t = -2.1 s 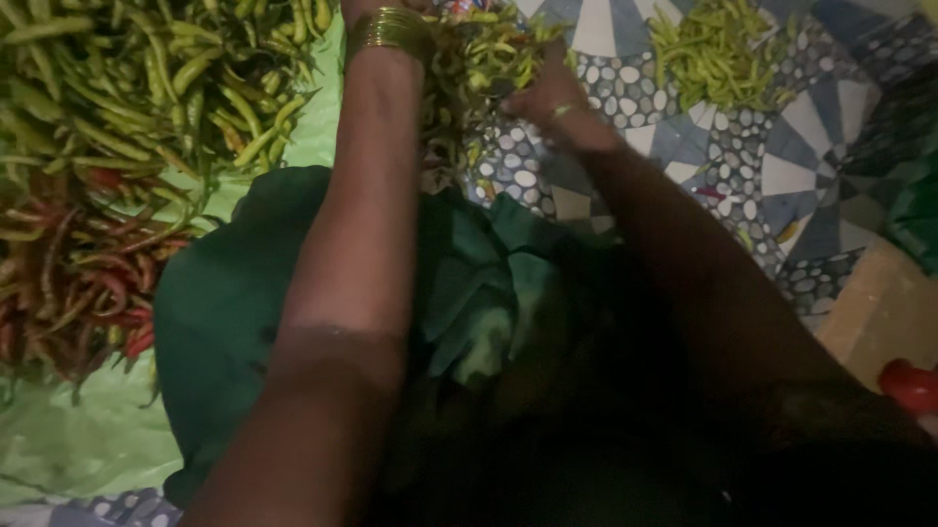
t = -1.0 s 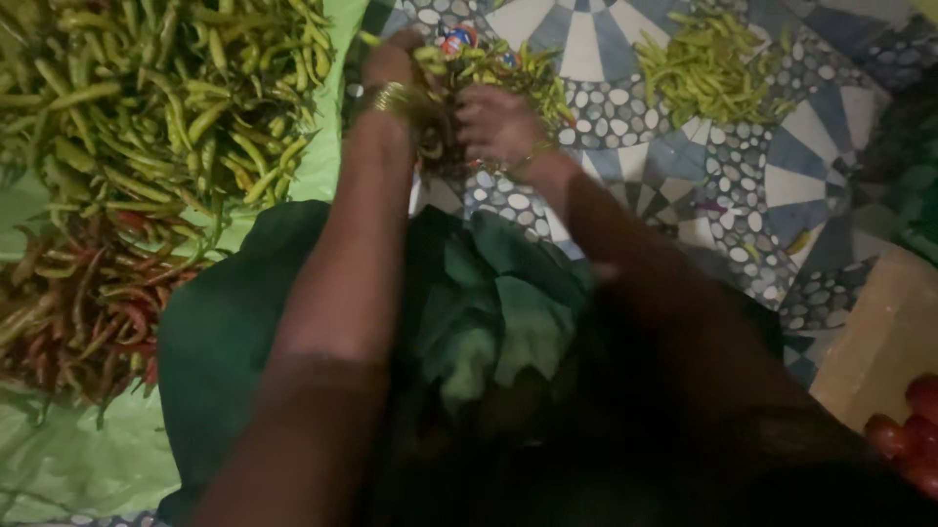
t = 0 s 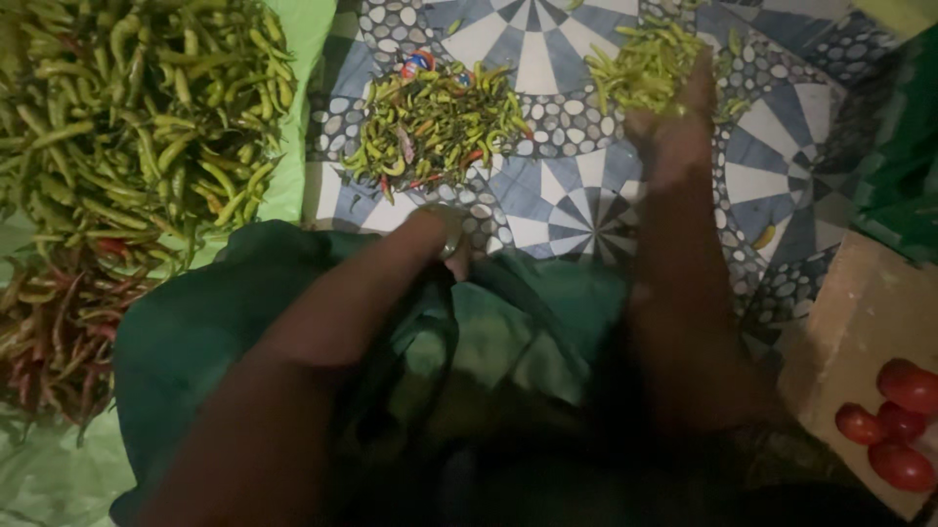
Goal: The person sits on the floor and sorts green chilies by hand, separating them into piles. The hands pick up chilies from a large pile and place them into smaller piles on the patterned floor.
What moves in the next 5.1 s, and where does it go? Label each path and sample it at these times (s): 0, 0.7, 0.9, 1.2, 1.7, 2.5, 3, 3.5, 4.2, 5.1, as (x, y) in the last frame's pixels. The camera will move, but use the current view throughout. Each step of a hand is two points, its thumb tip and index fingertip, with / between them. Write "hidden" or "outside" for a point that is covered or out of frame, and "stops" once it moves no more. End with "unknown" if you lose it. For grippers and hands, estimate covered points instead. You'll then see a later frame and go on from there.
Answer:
handful of small green chilies: hidden hidden hidden hidden (431, 83) (452, 106) (398, 67) (436, 79) (385, 57) (439, 86)
left hand: (470, 268)/(470, 256) (425, 95)/(419, 91) (460, 125)/(457, 119) (463, 115)/(467, 96) (436, 81)/(431, 85) (472, 120)/(464, 121) (415, 68)/(410, 67) (457, 79)/(453, 85) (375, 26)/(385, 37) (436, 77)/(437, 77)
right hand: (598, 54)/(579, 53) (511, 130)/(510, 119) (487, 105)/(489, 106) (464, 89)/(475, 96) (491, 141)/(500, 139) (461, 89)/(463, 94) (468, 161)/(484, 157) (464, 91)/(464, 92) (424, 177)/(428, 167) (450, 93)/(455, 106)

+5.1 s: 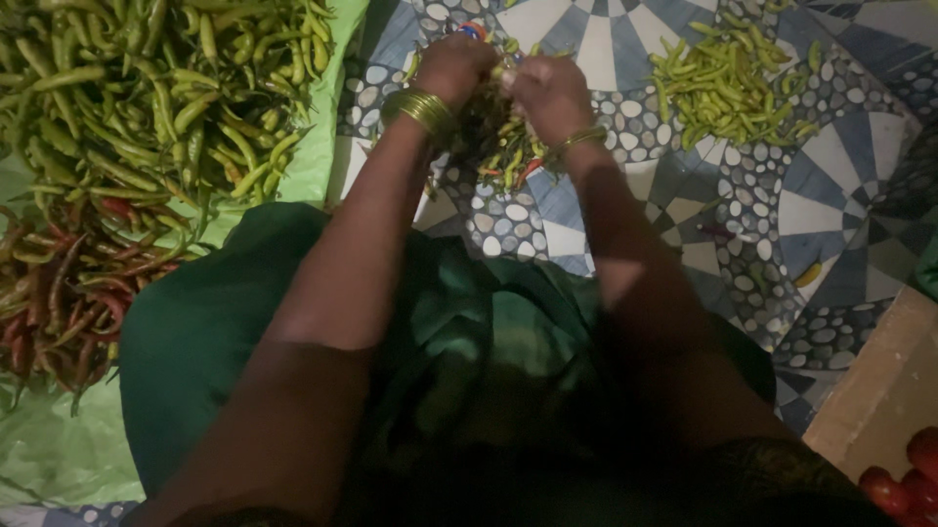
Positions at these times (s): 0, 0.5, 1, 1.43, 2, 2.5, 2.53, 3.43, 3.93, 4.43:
handful of small green chilies: (492, 67) (472, 16) (497, 67) (487, 52) (474, 79) (417, 11) (412, 10) (485, 45) (479, 51) (424, 17)
left hand: (491, 57)/(491, 56) (476, 17)/(472, 33) (507, 80)/(510, 66) (497, 57)/(499, 51) (471, 66)/(465, 61) (442, 22)/(430, 23) (441, 27)/(428, 27) (505, 59)/(502, 53) (496, 39)/(480, 49) outside
right hand: (507, 80)/(510, 95) (503, 115)/(508, 108) (539, 62)/(537, 66) (509, 86)/(507, 91) (480, 144)/(482, 155) (484, 142)/(490, 146) (488, 134)/(492, 138) (507, 82)/(505, 90) (507, 72)/(506, 82) (473, 157)/(477, 158)

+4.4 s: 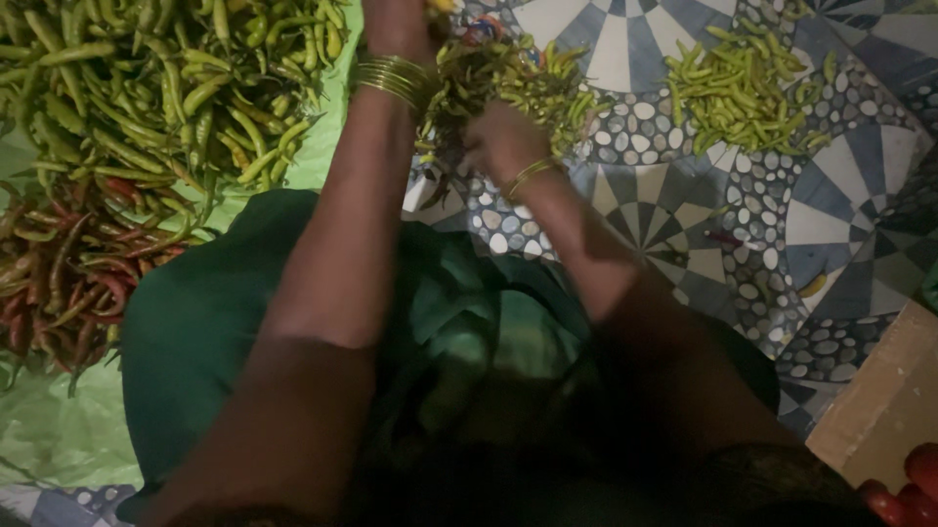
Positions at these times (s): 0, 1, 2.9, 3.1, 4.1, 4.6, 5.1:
handful of small green chilies: (438, 7) (492, 64) hidden hidden (538, 77) (506, 133) (515, 82)
left hand: outside (519, 71)/(523, 61) unknown
right hand: (481, 152)/(486, 153) (535, 54)/(537, 45) (423, 163)/(425, 148) (476, 143)/(479, 131) (559, 92)/(560, 77) (527, 100)/(530, 82) (543, 94)/(541, 103)

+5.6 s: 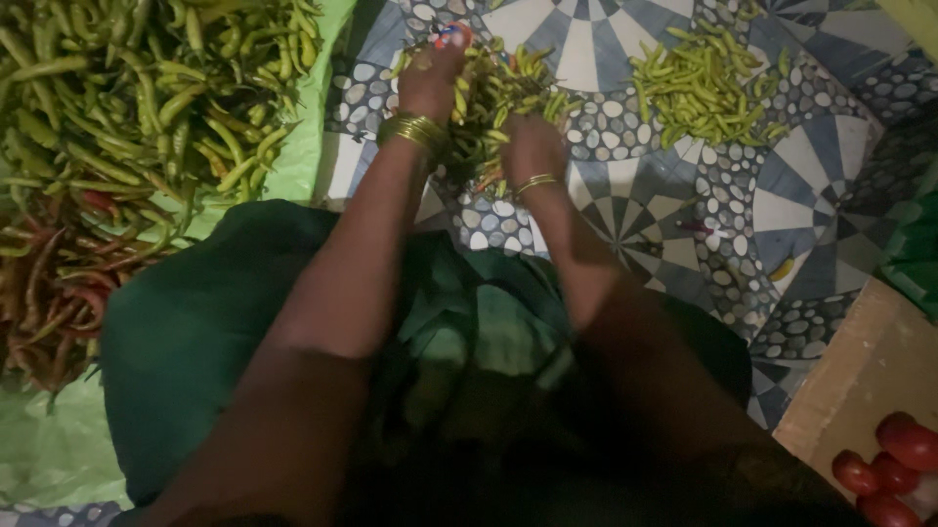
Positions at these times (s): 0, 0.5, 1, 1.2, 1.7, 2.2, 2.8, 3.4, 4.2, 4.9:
handful of small green chilies: (460, 97) (472, 113) (475, 119) (470, 125) (469, 65) (466, 88) (476, 113) (465, 86) (478, 127) (453, 91)
left hand: (465, 40)/(466, 64) (494, 75)/(499, 72) (500, 89)/(499, 96) (493, 102)/(492, 106) (481, 74)/(472, 61) (469, 82)/(466, 78) (486, 92)/(476, 104) (472, 46)/(478, 66) (501, 109)/(484, 115) (460, 53)/(465, 58)
right hand: (507, 139)/(510, 133) (496, 101)/(498, 109) (520, 77)/(516, 81) (515, 86)/(511, 94) (502, 144)/(499, 141) (507, 109)/(511, 110) (523, 87)/(521, 95) (515, 123)/(510, 123) (509, 91)/(508, 91) (503, 145)/(504, 142)

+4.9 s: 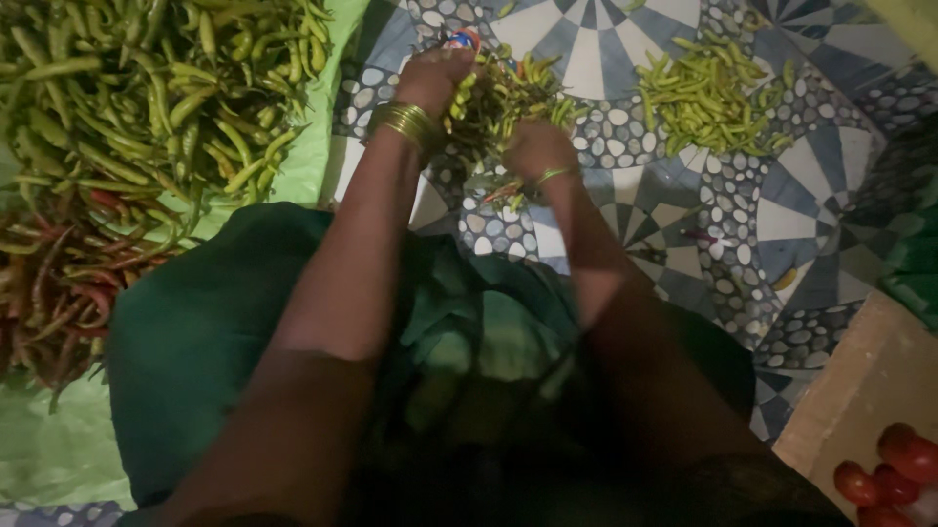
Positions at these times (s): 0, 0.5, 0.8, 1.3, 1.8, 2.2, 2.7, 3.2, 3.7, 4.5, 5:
handful of small green chilies: (462, 95) (487, 135) (481, 123) (523, 110) (585, 108) (699, 101) hidden hidden hidden hidden hidden
left hand: (470, 58)/(474, 63) (516, 110)/(505, 115) (500, 99)/(497, 103) (542, 111)/(523, 101) (466, 53)/(468, 53) (410, 95)/(409, 117) (463, 87)/(466, 95) (490, 94)/(495, 86) (505, 94)/(509, 96) (463, 47)/(460, 53) (495, 94)/(498, 96)
right hand: (510, 150)/(511, 147) (517, 97)/(515, 101) (526, 117)/(527, 128) (537, 94)/(512, 89) (612, 104)/(585, 86) (611, 97)/(607, 104) (570, 122)/(571, 118) (527, 104)/(528, 105) (518, 82)/(517, 84) (523, 24)/(508, 4) (516, 96)/(518, 91)

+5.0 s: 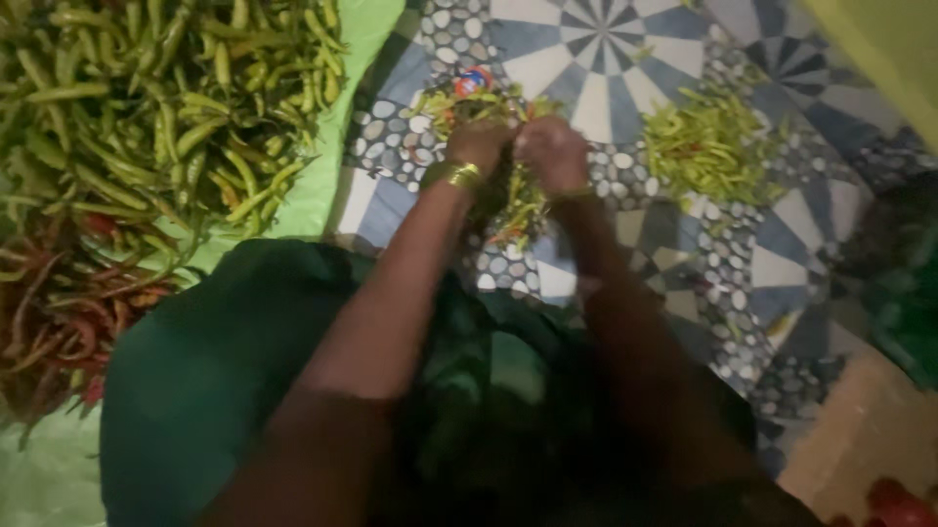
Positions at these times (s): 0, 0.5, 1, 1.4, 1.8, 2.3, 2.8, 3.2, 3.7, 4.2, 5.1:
handful of small green chilies: hidden hidden (492, 129) (507, 146) (472, 99) (489, 130) (527, 164) (491, 131) (485, 133) (498, 149) (469, 125)
left hand: (502, 129)/(504, 131) (522, 134)/(522, 136) (496, 118)/(504, 129) (528, 155)/(512, 160) (488, 103)/(479, 115) (507, 139)/(494, 137) (529, 175)/(529, 162) (497, 125)/(501, 117) (486, 101)/(488, 108) (496, 125)/(506, 133) (471, 85)/(476, 100)
right hand: (524, 135)/(526, 130) (525, 166)/(523, 166) (550, 125)/(551, 127) (515, 180)/(519, 186) (564, 126)/(552, 116) (547, 154)/(548, 151) (554, 166)/(552, 163) (534, 193)/(532, 186) (505, 185)/(521, 182) (532, 155)/(533, 164) (494, 194)/(502, 198)

